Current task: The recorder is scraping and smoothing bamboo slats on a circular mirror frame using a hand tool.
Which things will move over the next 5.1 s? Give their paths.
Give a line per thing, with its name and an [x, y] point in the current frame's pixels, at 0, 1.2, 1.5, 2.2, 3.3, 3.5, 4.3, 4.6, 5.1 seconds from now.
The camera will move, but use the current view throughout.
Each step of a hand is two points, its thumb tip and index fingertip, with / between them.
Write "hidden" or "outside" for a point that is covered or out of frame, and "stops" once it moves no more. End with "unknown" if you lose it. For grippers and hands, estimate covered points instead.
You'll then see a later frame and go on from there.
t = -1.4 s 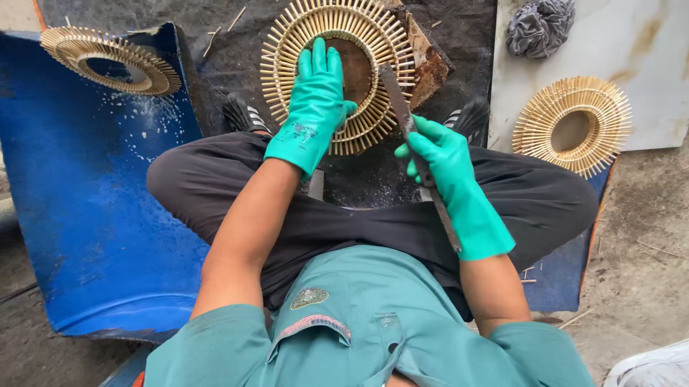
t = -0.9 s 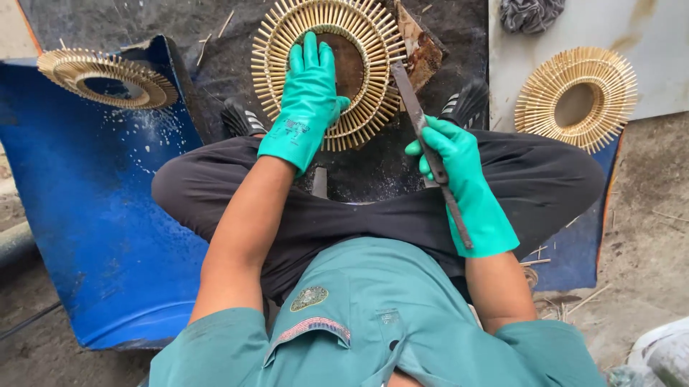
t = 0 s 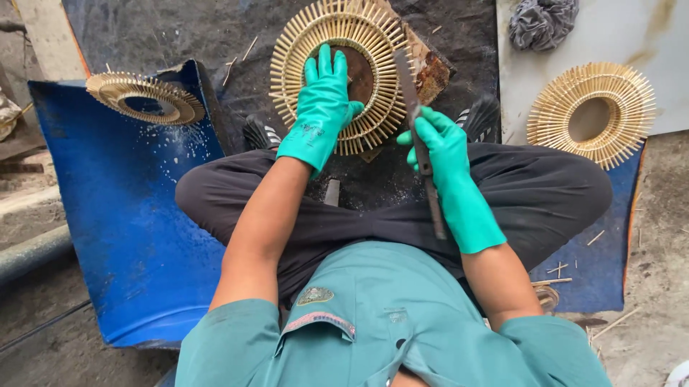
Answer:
round bamboo sunburst frame: [342, 77] [349, 74] [350, 76] [350, 76] [354, 83] stops
long flat metal file: [421, 145] [435, 150] [418, 149] [437, 165] [423, 158] [422, 158] [440, 169] [441, 168] [444, 173]
brown wooden disc: [351, 75] [357, 72] [360, 74] [360, 74] [364, 81] stops
left hand: [359, 109]/[336, 50] [361, 103]/[339, 48] [361, 106]/[345, 50] [361, 106]/[348, 48] [371, 113]/[348, 55] [369, 114]/[354, 56] [361, 120]/[366, 65] stops
right hand: [413, 120]/[407, 111] [435, 130]/[432, 119] [415, 128]/[409, 118] [434, 140]/[429, 130] [423, 134]/[420, 123] [415, 135]/[413, 124] [443, 137]/[438, 130] [439, 140]/[434, 132] [442, 143]/[434, 141]

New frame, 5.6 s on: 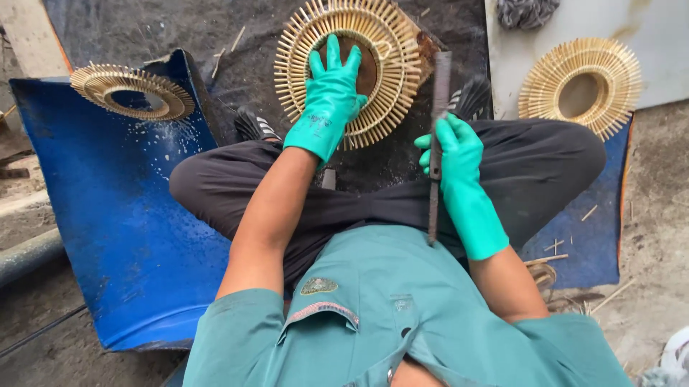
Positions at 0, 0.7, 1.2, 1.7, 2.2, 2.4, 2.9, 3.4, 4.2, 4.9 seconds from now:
round bamboo sunburst frame: [348, 70] [350, 72] [347, 72] [345, 77] [346, 71] [345, 73] [343, 82] [347, 73] [358, 84] [349, 83]
long flat metal file: [437, 148] [439, 153] [435, 150] [434, 148] [441, 166] [441, 169] [436, 165] [466, 130] [427, 30] [427, 30]
brown wooden disc: [360, 69] [360, 73] [361, 72] [359, 79] [355, 65] [355, 66] [356, 77] [353, 73] [346, 79] [346, 79]
left hand: [363, 103]/[357, 47] [358, 110]/[364, 54] [363, 106]/[355, 49] [361, 114]/[355, 55] [375, 85]/[337, 45] [375, 82]/[331, 48] [370, 105]/[348, 61] [360, 112]/[347, 63] [308, 97]/[305, 78] [340, 106]/[312, 60]
right hand: [436, 123]/[430, 120] [437, 127]/[431, 123] [435, 122]/[431, 113] [431, 119]/[425, 113] [434, 136]/[428, 134] [433, 137]/[427, 137] [435, 133]/[429, 128] [464, 104]/[461, 93] [436, 54]/[434, 47] [345, 51]/[369, 51]

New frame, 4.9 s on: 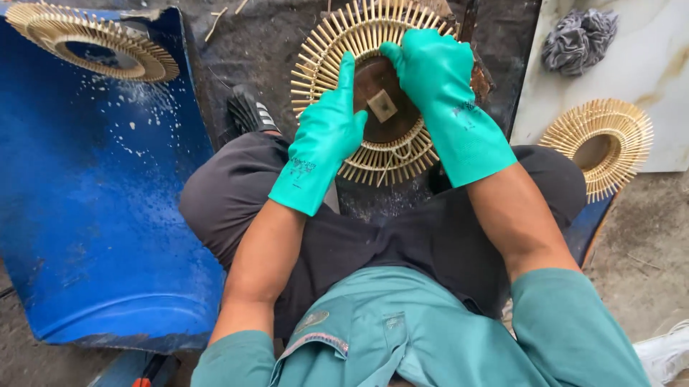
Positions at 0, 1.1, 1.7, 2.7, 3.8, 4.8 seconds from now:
round bamboo sunburst frame: [380, 91] [386, 84] [393, 75] [332, 120] [364, 87] [379, 101]
brown wooden disc: [380, 100] [380, 100] [380, 100] [380, 100] [373, 88] [367, 103]
left hand: [364, 117]/[342, 53] [349, 76]/[339, 39] [364, 123]/[357, 76] [243, 148]/[240, 140] [386, 127]/[370, 49] [362, 110]/[362, 83]
right hand: [383, 48]/[412, 55] [398, 42]/[430, 54] [429, 45]/[452, 52] [525, 73]/[510, 17] [421, 66]/[428, 67] [509, 46]/[503, 40]

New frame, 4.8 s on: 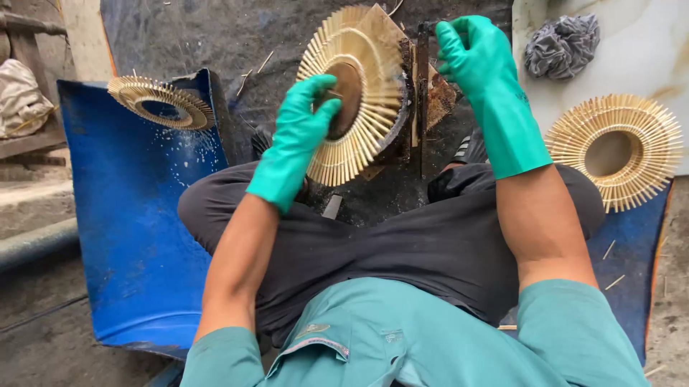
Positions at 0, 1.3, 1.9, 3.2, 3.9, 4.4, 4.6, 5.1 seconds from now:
round bamboo sunburst frame: [351, 97] [351, 99] [355, 114] [365, 114] [360, 113] [365, 106] [365, 110] [369, 111]
brown wooden disc: [340, 99] [350, 104] [353, 124] [368, 127] [363, 124] [367, 119] [362, 120] [368, 119]
left hand: [337, 105]/[333, 82] [342, 117]/[311, 74] [299, 121]/[278, 107] [345, 67]/[333, 60] [338, 85]/[326, 63] [313, 91]/[313, 77] [338, 109]/[311, 66] [350, 124]/[324, 65]
right hand: [440, 28]/[445, 30] [464, 34]/[468, 38] [410, 76]/[423, 90] [369, 50]/[389, 43] [359, 63]/[386, 62] unknown

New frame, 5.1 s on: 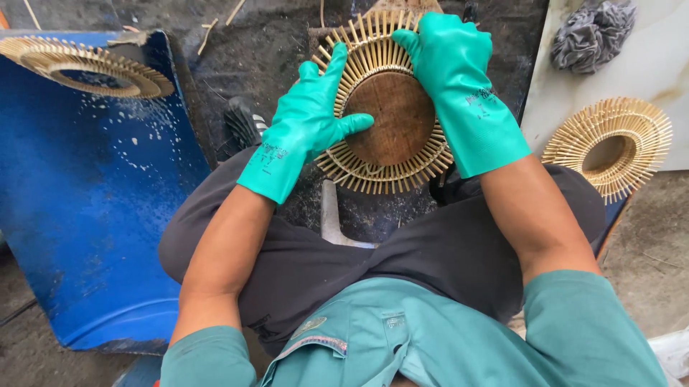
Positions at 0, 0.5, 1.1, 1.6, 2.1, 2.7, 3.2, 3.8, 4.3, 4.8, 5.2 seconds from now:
round bamboo sunburst frame: [388, 105] [394, 107] [387, 109] [395, 101] [396, 97] [396, 94] [389, 91] [377, 69] [389, 106] [402, 109] [402, 109]
long flat metal file: [471, 24] [471, 24] [471, 24] [471, 24] [471, 24] hidden hidden [466, 43] [534, 75] [556, 101] [640, 121]
brown wooden disc: [388, 118] [395, 122] [386, 124] [397, 114] [394, 111] [394, 103] [389, 98] [380, 76] [379, 109] [404, 123] [404, 123]
short bamboo stick: hidden hidden hidden hidden hidden hidden hidden [461, 72] [501, 134] [474, 137] [402, 108]
left hand: [366, 125]/[336, 42] [366, 125]/[334, 46] [336, 57]/[344, 50] [334, 61]/[360, 31] [343, 64]/[335, 30] [376, 116]/[338, 24] [378, 102]/[356, 23] [382, 106]/[352, 29] [455, 93]/[419, 64] [450, 97]/[431, 62] [381, 77]/[389, 68]
right hand: [396, 35]/[432, 38] [421, 44]/[456, 48] [421, 53]/[452, 56] [413, 33]/[441, 35] [496, 2]/[507, 7] [485, 14]/[494, 16] [472, 55]/[491, 69] [460, 88]/[462, 95] [503, 160]/[510, 159] [523, 180]/[512, 177] [566, 184]/[565, 175]

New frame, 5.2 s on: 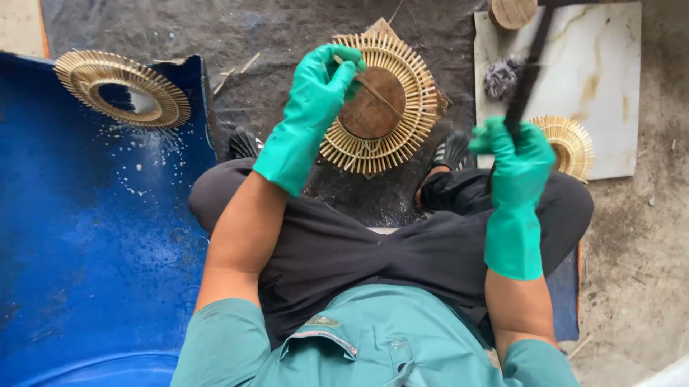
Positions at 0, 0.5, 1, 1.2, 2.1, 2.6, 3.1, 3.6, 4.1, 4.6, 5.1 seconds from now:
round bamboo sunburst frame: [372, 102] [372, 102] [363, 92] [363, 89] [363, 89] [364, 90] [365, 93] [362, 91] [363, 94] [363, 92] [363, 87]
long flat metal file: [523, 86] [456, 105] [474, 102] [455, 101] [445, 175] [440, 188] [442, 172] [432, 194] [432, 194] [449, 173] [451, 92]
brown wooden disc: [371, 103] [371, 103] [362, 95] [362, 92] [362, 93] [363, 95] [363, 97] [364, 92] [366, 97] [365, 95] [364, 88]
short bamboo stick: [369, 87] [409, 119] [452, 115] [450, 118] [425, 174] [421, 182] [424, 166] [413, 184] [414, 186] [426, 162] [443, 111]
left hand: [353, 63]/[358, 59] [399, 110]/[413, 104] [361, 131]/[357, 74] [366, 126]/[360, 71] [371, 121]/[355, 60] [370, 122]/[359, 61] [369, 127]/[365, 66] [377, 118]/[355, 60] [370, 125]/[365, 63] [365, 128]/[376, 72] [368, 124]/[367, 63]
right hand: [488, 125]/[489, 126] [425, 121]/[420, 119] [451, 115]/[460, 118] [440, 114]/[449, 116] [445, 163]/[427, 167] [437, 169]/[419, 173] [439, 155]/[423, 158] [432, 173]/[414, 178] [429, 175]/[413, 179] [442, 152]/[431, 161] [435, 104]/[451, 107]

